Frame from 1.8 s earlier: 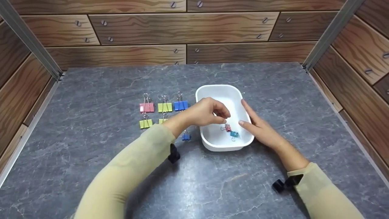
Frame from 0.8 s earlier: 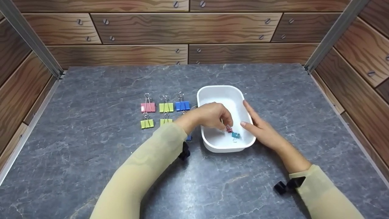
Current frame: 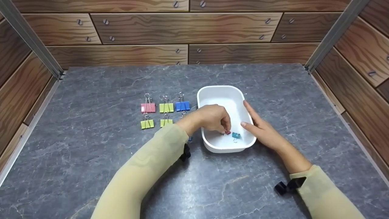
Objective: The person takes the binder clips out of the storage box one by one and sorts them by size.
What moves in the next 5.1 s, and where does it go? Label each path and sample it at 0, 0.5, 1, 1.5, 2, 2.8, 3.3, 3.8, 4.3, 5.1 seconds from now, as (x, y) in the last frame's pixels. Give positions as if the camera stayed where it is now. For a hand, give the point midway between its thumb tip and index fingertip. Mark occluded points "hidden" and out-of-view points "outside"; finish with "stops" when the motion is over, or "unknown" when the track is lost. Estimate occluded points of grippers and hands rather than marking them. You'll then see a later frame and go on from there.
small pink binder clip: (228, 132) (227, 133) (233, 125) (222, 110) (197, 113) (173, 129) (168, 136) stops
left hand: (230, 135) (234, 133) (237, 125) (228, 110) (203, 112) (180, 127) (176, 134) stops

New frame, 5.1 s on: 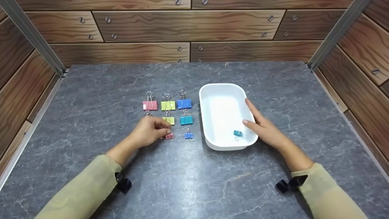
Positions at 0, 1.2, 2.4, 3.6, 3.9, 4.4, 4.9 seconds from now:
left hand: (177, 133) (195, 117) (242, 131) (244, 139) (245, 140) (242, 137) (236, 124)

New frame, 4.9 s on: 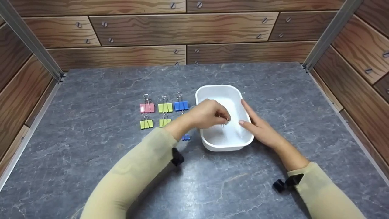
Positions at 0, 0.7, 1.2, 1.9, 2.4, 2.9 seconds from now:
small teal binder clip: hidden (180, 112) (158, 125) (152, 136) stops
left hand: (233, 125) (187, 112) (167, 121) (160, 133) stops

